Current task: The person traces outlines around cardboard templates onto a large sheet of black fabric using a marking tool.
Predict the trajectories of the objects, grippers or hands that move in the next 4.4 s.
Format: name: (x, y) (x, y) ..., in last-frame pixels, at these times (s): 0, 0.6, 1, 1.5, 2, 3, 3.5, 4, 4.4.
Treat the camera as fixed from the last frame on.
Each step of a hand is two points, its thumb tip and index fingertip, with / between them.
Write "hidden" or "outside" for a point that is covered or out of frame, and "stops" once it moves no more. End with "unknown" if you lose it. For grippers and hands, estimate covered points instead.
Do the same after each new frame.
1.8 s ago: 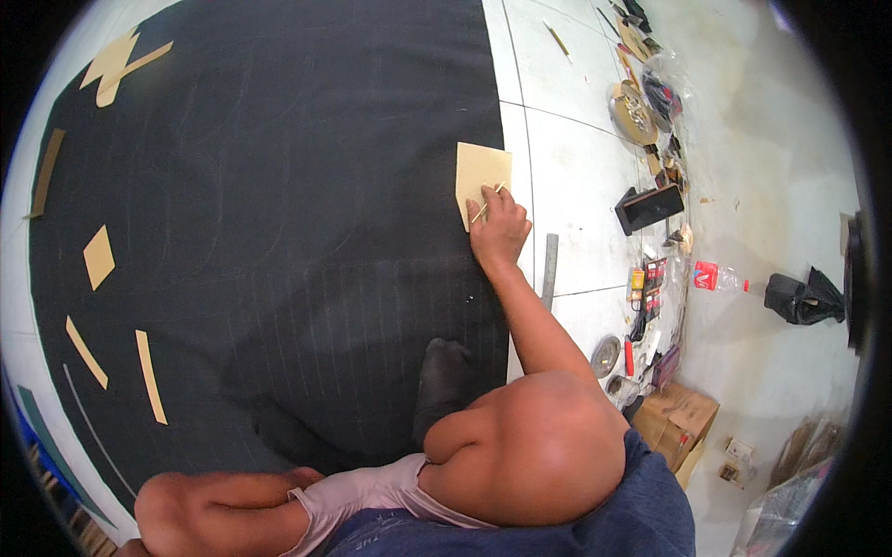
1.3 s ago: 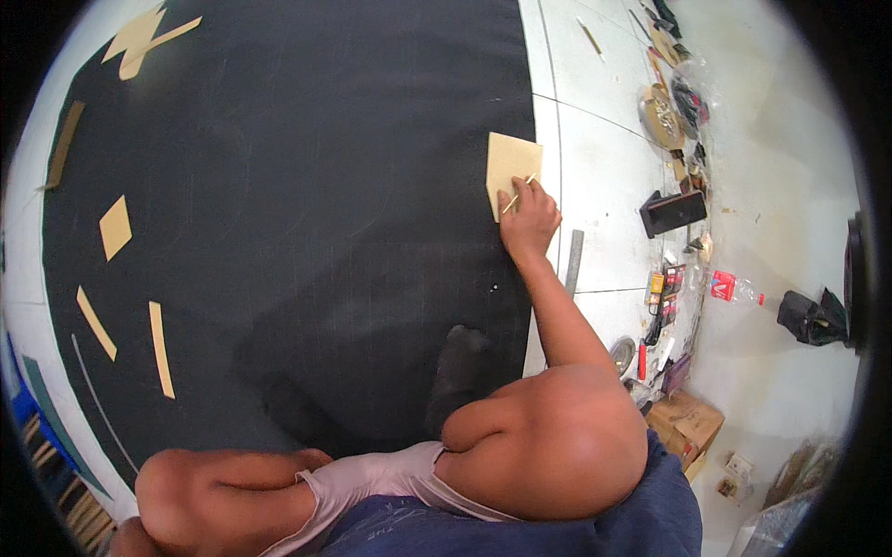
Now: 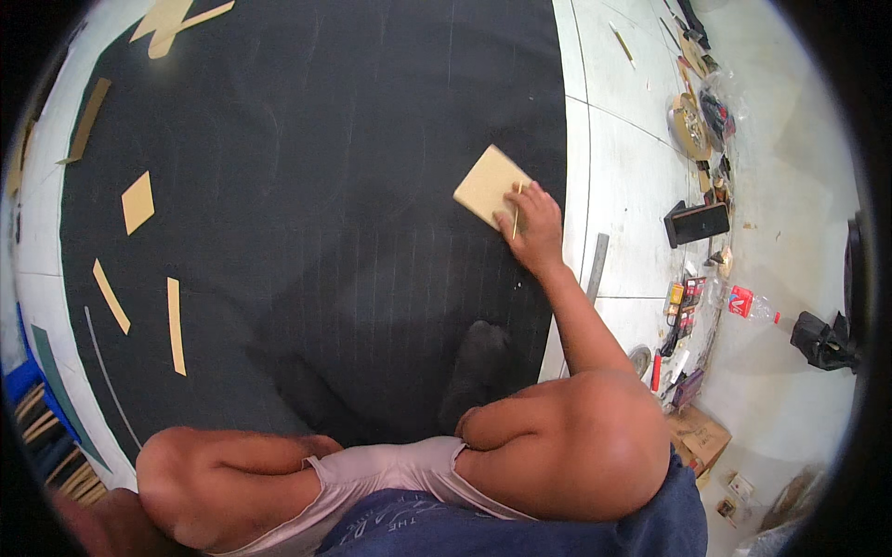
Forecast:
tan cardboard template with tapered top: (496, 188) (472, 209) (467, 202) (461, 183) (455, 194) stops
thin yellowish marking stick: (517, 210) (467, 246) (462, 256) (479, 217) (479, 229) (477, 229) (475, 230) (477, 229) (549, 196)
left hand: (256, 473)/(259, 444) (66, 350)/(71, 332) (69, 356)/(72, 334) (64, 366)/(70, 342) (60, 361)/(65, 338) (61, 365)/(63, 337) (62, 362)/(65, 334) (66, 356)/(69, 329) (59, 366)/(63, 334)
right hand: (500, 215)/(510, 195) (456, 253)/(462, 236) (444, 262)/(457, 243) (467, 220)/(472, 211) (468, 231)/(468, 222) (469, 228)/(467, 216) (467, 229)/(465, 218) (469, 228)/(466, 217) (538, 188)/(537, 178)

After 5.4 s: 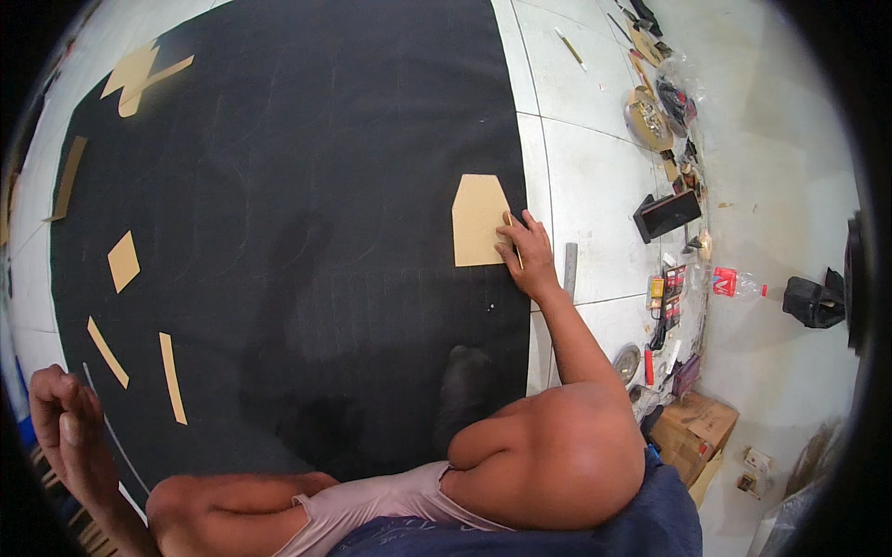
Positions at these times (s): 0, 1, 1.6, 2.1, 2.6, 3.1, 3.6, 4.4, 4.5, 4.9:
tan cardboard template with tapered top: (481, 221) (481, 223) (475, 223) (415, 226) stops
thin yellowish marking stick: (516, 242) (528, 233) (515, 235) (449, 243) (462, 242) stops
left hand: (70, 404)/(72, 384) (79, 393)/(81, 374) (98, 382)/(96, 362) (429, 333)/(423, 288) (446, 307)/(422, 260) stops
right hand: (505, 243)/(506, 227) (505, 241)/(516, 220) (492, 247)/(505, 222) (433, 253)/(437, 230) (443, 253)/(448, 231) (446, 252)/(448, 230) stops

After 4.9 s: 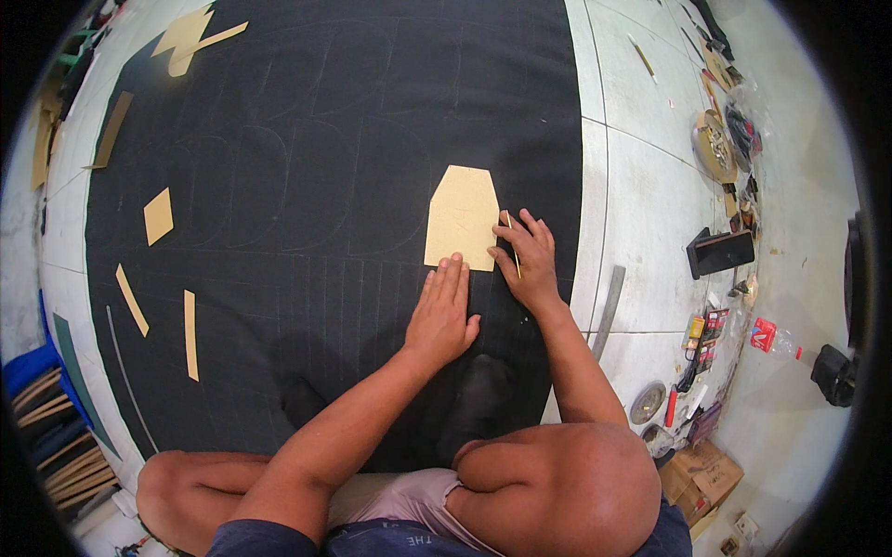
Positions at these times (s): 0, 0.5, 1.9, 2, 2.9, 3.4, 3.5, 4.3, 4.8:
thin yellowish marking stick: (513, 244) (514, 245) (517, 244) (518, 245) (454, 240) (439, 252) (439, 251) (451, 191) (466, 164)
right hand: (493, 250)/(497, 228) (495, 251)/(498, 229) (497, 251)/(502, 228) (498, 251)/(503, 228) (449, 247)/(444, 238) (432, 260)/(433, 254) (432, 260)/(433, 254) (444, 195)/(444, 193) (459, 168)/(460, 166)

